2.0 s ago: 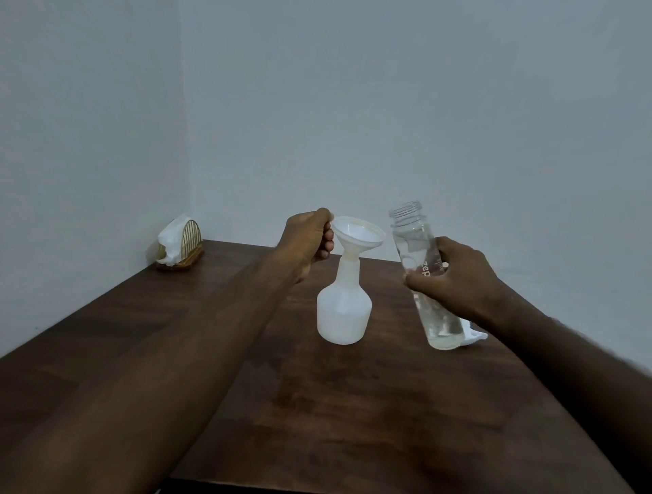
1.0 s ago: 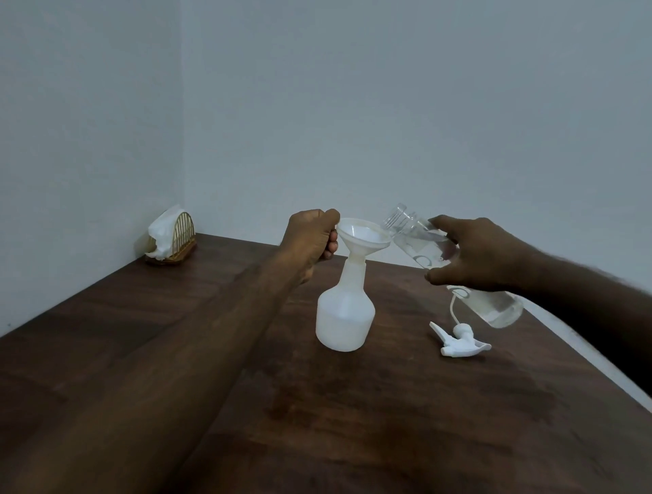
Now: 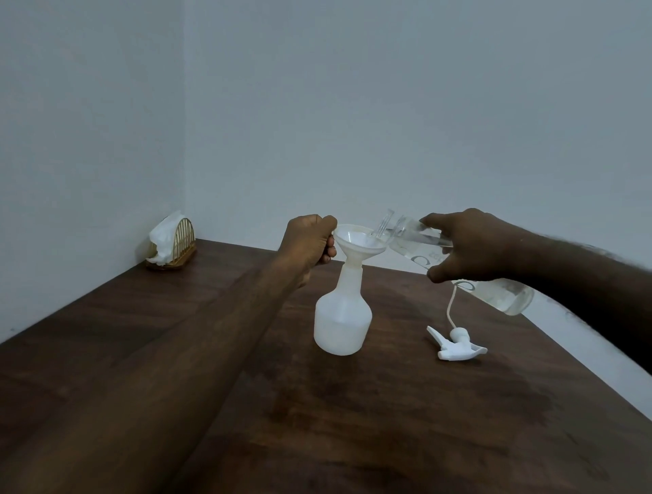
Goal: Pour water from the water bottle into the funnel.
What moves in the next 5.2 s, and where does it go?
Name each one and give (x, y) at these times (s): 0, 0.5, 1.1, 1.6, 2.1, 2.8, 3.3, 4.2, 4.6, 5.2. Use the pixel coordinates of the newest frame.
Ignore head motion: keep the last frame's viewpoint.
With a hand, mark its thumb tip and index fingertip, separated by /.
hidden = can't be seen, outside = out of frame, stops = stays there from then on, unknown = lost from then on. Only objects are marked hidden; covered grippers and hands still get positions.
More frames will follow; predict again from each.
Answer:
clear plastic water bottle: (454, 263) (457, 259) (459, 261) (459, 261) (461, 257) stops
right hand: (426, 272)/(415, 224) (425, 270)/(415, 220) (430, 271)/(418, 222) (430, 270)/(418, 222) (431, 266)/(416, 218) (433, 267)/(418, 218) (436, 269)/(420, 219) stops

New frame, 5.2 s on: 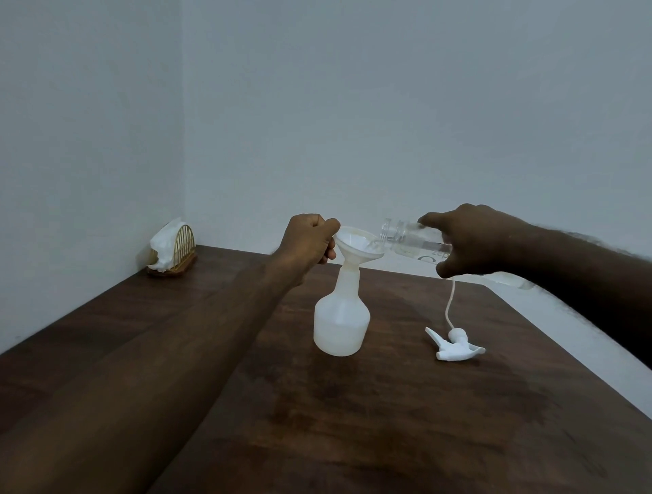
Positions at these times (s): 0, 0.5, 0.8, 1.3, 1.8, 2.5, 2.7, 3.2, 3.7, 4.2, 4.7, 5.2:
clear plastic water bottle: (458, 254) (459, 252) (458, 248) (460, 244) (462, 245) (461, 244) (461, 243) (463, 243) (461, 240) (455, 229) (449, 204) (439, 202)
right hand: (435, 267)/(416, 219) (437, 266)/(416, 219) (437, 263)/(415, 217) (439, 262)/(419, 215) (442, 262)/(419, 215) (442, 260)/(417, 212) (443, 260)/(417, 213) (445, 258)/(419, 210) (445, 248)/(415, 206) (443, 237)/(410, 199) (438, 213)/(398, 190) (424, 231)/(393, 193)

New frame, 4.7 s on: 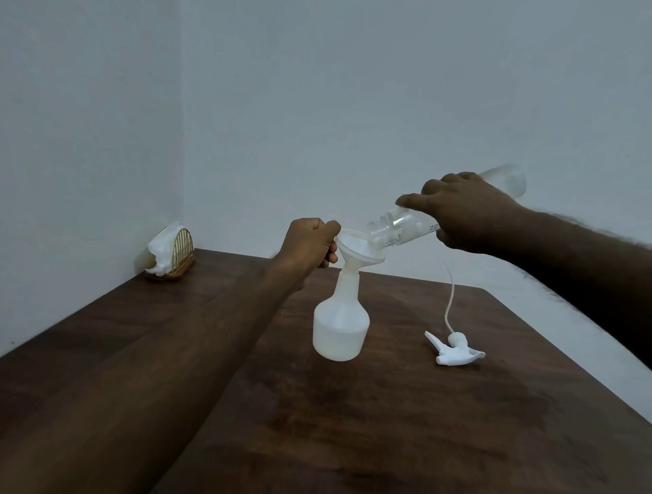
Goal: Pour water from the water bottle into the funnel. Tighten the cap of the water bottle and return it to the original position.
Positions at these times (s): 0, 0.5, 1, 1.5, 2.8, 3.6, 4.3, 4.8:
clear plastic water bottle: (448, 208) (438, 205) (434, 210) (446, 214) (443, 205) (436, 241) (306, 312) (282, 305)
left hand: (334, 229)/(333, 237) (333, 230)/(332, 239) (332, 230)/(332, 240) (332, 230)/(333, 239) (331, 230)/(332, 239) (332, 228)/(331, 243) (251, 293)/(236, 300) (257, 327)/(241, 307)
right hand: (438, 217)/(398, 194) (424, 234)/(393, 197) (431, 234)/(397, 204) (438, 233)/(424, 205) (442, 214)/(417, 200) (416, 253)/(429, 215) (288, 313)/(317, 283) (264, 307)/(299, 282)

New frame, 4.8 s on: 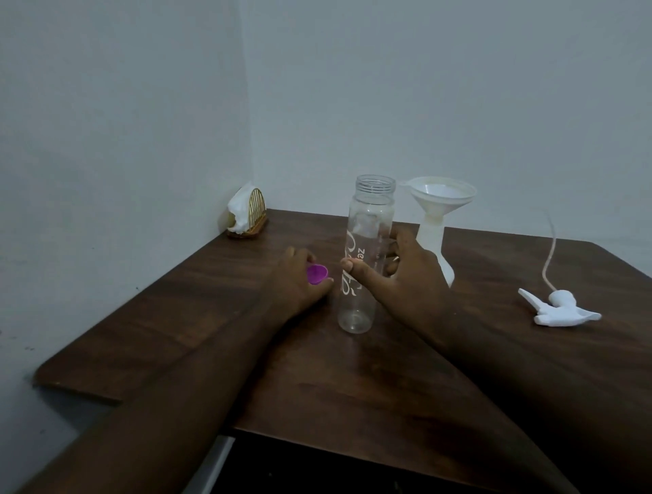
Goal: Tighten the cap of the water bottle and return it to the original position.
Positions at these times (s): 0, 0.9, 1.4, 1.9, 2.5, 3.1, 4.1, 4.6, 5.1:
purple bottle cap: (317, 274) (439, 100) (459, 172) (459, 172) (438, 183) (444, 138) (439, 136) (369, 172) (380, 181)
left hand: (331, 281)/(315, 262) (451, 119)/(401, 61) (397, 231)/(300, 178) (392, 243)/(317, 192) (408, 258)/(341, 203) (405, 264)/(347, 210) (399, 272)/(346, 220) (394, 270)/(354, 227) (395, 274)/(362, 235)
right hand: (343, 258)/(376, 234) (435, 68)/(414, 99) (546, 140)/(531, 175) (445, 147)/(460, 158) (421, 180)/(442, 180) (434, 146)/(452, 133) (437, 134)/(447, 125) (370, 180)/(355, 167) (345, 163)/(401, 182)

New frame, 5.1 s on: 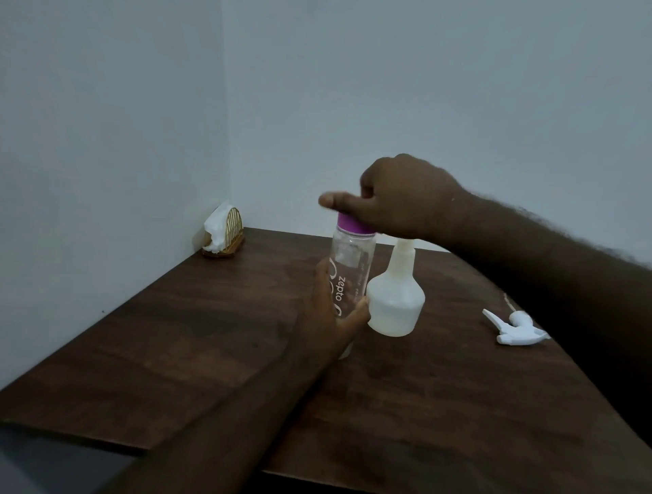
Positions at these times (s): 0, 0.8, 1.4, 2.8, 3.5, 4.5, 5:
clear plastic water bottle: (348, 282) (338, 281) (332, 282) (307, 273) (285, 227) (299, 200) (300, 201)
purple bottle cap: (357, 221) (344, 218) (338, 219) (311, 207) (285, 183) (299, 168) (302, 167)
left hand: (370, 299)/(339, 260) (360, 294)/(333, 272) (354, 296)/(334, 283) (322, 306)/(307, 272) (279, 273)/(272, 263) (284, 243)/(274, 227) (283, 245)/(277, 223)
right hand: (324, 194)/(376, 212) (328, 226)/(336, 190) (325, 225)/(313, 193) (286, 253)/(311, 229) (272, 253)/(290, 241) (289, 224)/(308, 222) (287, 240)/(306, 237)

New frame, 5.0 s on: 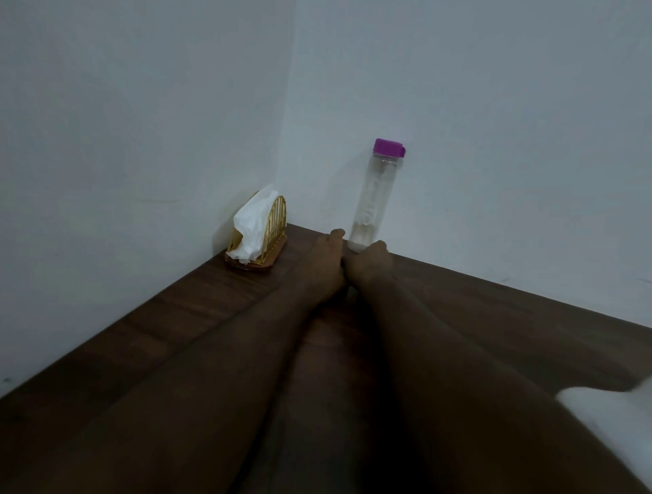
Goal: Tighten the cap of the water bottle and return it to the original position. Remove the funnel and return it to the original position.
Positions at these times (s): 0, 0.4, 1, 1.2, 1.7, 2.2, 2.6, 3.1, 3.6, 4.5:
right hand: (348, 253)/(373, 252) (376, 304)/(374, 293) outside outside outside outside outside outside outside outside

